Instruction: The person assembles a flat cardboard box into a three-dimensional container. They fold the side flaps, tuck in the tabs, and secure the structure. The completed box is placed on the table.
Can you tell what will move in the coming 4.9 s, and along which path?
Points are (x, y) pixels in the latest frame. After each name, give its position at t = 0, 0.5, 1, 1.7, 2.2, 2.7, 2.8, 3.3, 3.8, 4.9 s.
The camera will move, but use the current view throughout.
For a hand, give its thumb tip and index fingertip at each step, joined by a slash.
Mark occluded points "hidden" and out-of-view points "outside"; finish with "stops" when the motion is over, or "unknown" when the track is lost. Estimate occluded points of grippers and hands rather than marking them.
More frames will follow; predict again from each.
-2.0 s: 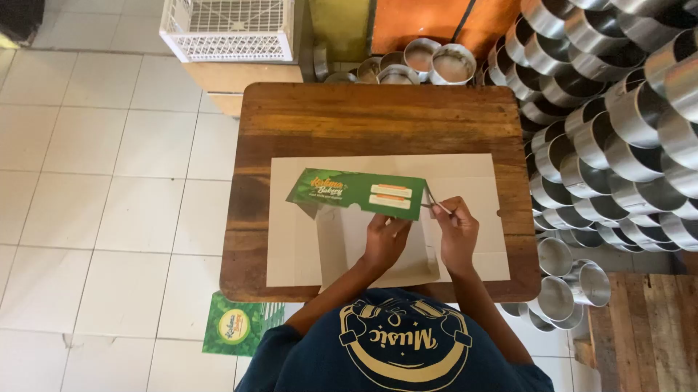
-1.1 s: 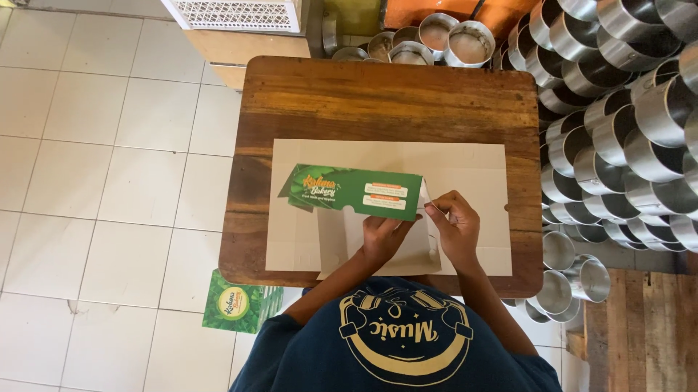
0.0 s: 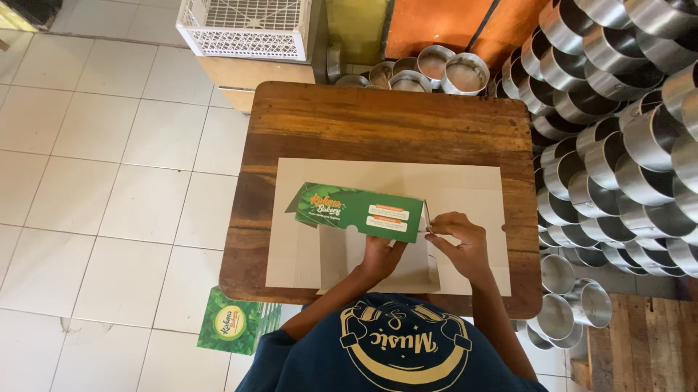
green cardboard bakery box: (368, 223) (370, 225) (374, 227) (381, 227) (389, 231) (386, 222) (387, 220) (402, 202) (398, 176) (421, 210)
left hand: (407, 236)/(410, 225) (413, 238)/(417, 231) (417, 237)/(420, 225) (422, 239)/(425, 226) (375, 275)/(381, 256) (320, 266)/(309, 274) (335, 278)/(329, 282) (339, 225)/(346, 231) (350, 228)/(357, 227) (369, 251)/(365, 246)
right hand: (427, 239)/(430, 231) (434, 237)/(436, 233) (434, 245)/(438, 230) (432, 245)/(427, 205) (455, 214)/(454, 187) (437, 207)/(466, 173) (429, 215)/(470, 185) (392, 253)/(399, 219) (370, 250)/(370, 245) (381, 251)/(377, 252)

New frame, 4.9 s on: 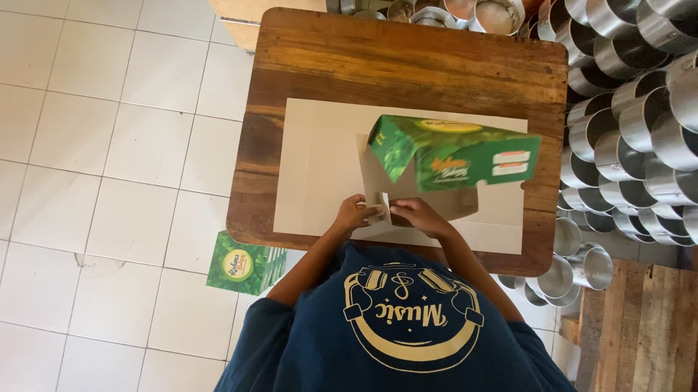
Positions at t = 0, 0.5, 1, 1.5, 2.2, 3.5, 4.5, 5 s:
green cardboard bakery box: (436, 169) (426, 170) (424, 172) (428, 166) (424, 168) (419, 171) (426, 178) (420, 152)
left hand: (379, 209)/(374, 204) (380, 208)/(372, 203) (377, 212)/(372, 203) (369, 198)/(372, 195) (368, 201)/(366, 199) (376, 209)/(369, 207) (362, 209)/(362, 210) (356, 204)/(351, 178)
right hand: (391, 210)/(387, 210) (383, 206)/(384, 207) (382, 208)/(385, 200) (385, 199)/(384, 195) (377, 195)/(378, 192) (381, 199)/(371, 198) (361, 213)/(364, 204) (400, 131)/(418, 101)

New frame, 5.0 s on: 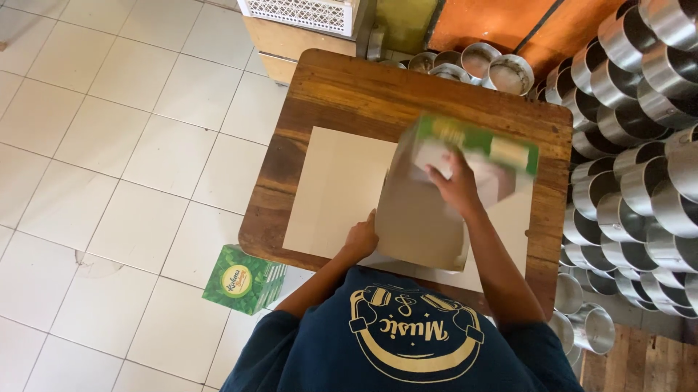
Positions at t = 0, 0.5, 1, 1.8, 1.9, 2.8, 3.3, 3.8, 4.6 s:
green cardboard bakery box: (442, 191) (439, 170) (451, 180) (471, 187) (467, 186) (478, 210) (466, 224) (464, 218) (458, 226)
left hand: (372, 233)/(371, 207) (375, 239)/(377, 209) (387, 175)/(391, 191) (398, 195)/(402, 182) (399, 198)/(406, 181) (406, 206)/(405, 190) (400, 200)/(401, 194) (400, 200)/(400, 196) (395, 200)/(397, 202)
right hand: (427, 168)/(446, 143) (403, 171)/(415, 157) (394, 186)/(396, 179) (423, 162)/(423, 167) (424, 152)/(427, 151) (419, 205)/(422, 191) (416, 196)/(414, 204) (411, 198)/(410, 198) (408, 201)/(405, 197)

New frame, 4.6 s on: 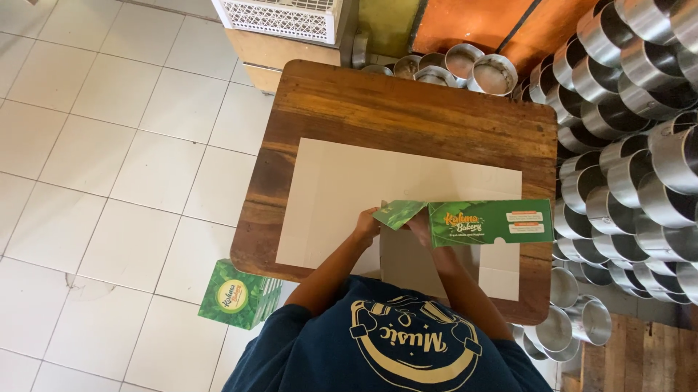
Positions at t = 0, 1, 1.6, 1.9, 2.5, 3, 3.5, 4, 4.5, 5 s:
green cardboard bakery box: (449, 234) (445, 234) (445, 239) (440, 234) (442, 242) (444, 226) (443, 220) (438, 209) (436, 229) (437, 220)
left hand: (385, 210)/(388, 212) (378, 217)/(382, 215) (379, 216)/(382, 220) (379, 221)/(381, 219) (381, 228)/(382, 221) (390, 226)/(373, 195) (386, 218)/(378, 193) (384, 208)/(379, 206) stops
right hand: (398, 211)/(395, 208) (391, 218)/(388, 212) (394, 214)/(395, 210) (393, 211)/(392, 209) (389, 212)/(388, 206) (387, 210)/(386, 205) (390, 206)/(387, 203) (388, 201)/(386, 197) (398, 198)/(388, 198) (387, 215)/(380, 208)

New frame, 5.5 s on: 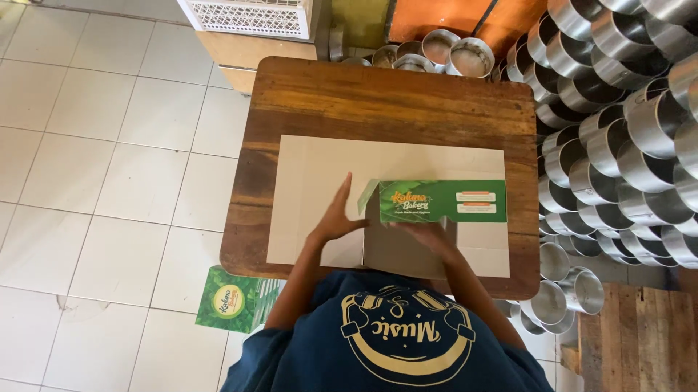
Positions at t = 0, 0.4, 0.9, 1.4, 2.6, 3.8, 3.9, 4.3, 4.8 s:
green cardboard bakery box: (425, 215) (430, 202) (445, 192) (448, 195) (444, 204) (425, 186) (424, 187) (420, 187) (423, 173)
left hand: (370, 224)/(349, 174) (369, 184)/(375, 174) (412, 186)/(410, 178) (422, 199)/(421, 191) (415, 210)/(418, 200) (382, 187)/(369, 150) (377, 185)/(366, 148) (363, 181)/(361, 143) (369, 177)/(362, 147)
right hand: (392, 224)/(395, 209) (390, 198)/(398, 186) (421, 196)/(422, 185) (428, 207)/(430, 196) (428, 215)/(428, 209) (389, 178)/(386, 168) (388, 176)/(385, 166) (379, 176)/(379, 163) (381, 168)/(378, 157)

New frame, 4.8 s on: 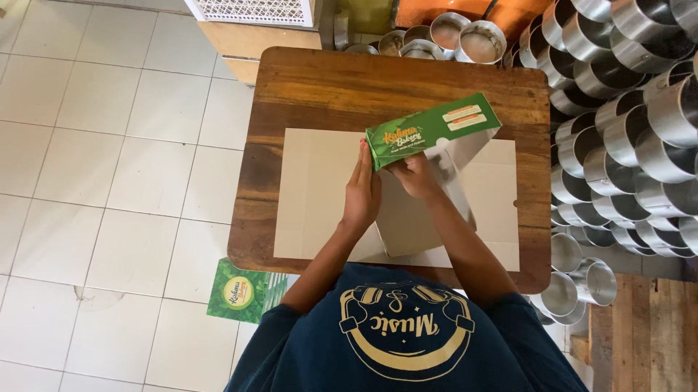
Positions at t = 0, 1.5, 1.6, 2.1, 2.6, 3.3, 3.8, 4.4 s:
green cardboard bakery box: (428, 169) (415, 191) (414, 199) (416, 208) (412, 215) (409, 214) (408, 214) (413, 206)
left hand: (372, 174)/(364, 143) (353, 167)/(363, 148) (354, 175)/(366, 151) (352, 185)/(369, 162) (344, 202)/(357, 179) (369, 235)/(367, 240) (367, 242)/(348, 221) (395, 220)/(380, 194)
right hand: (385, 163)/(381, 152) (467, 187)/(461, 180) (468, 193)/(459, 168) (465, 203)/(462, 183) (468, 219)/(457, 196) (455, 241)/(442, 248) (441, 251)/(452, 240) (423, 228)/(438, 205)

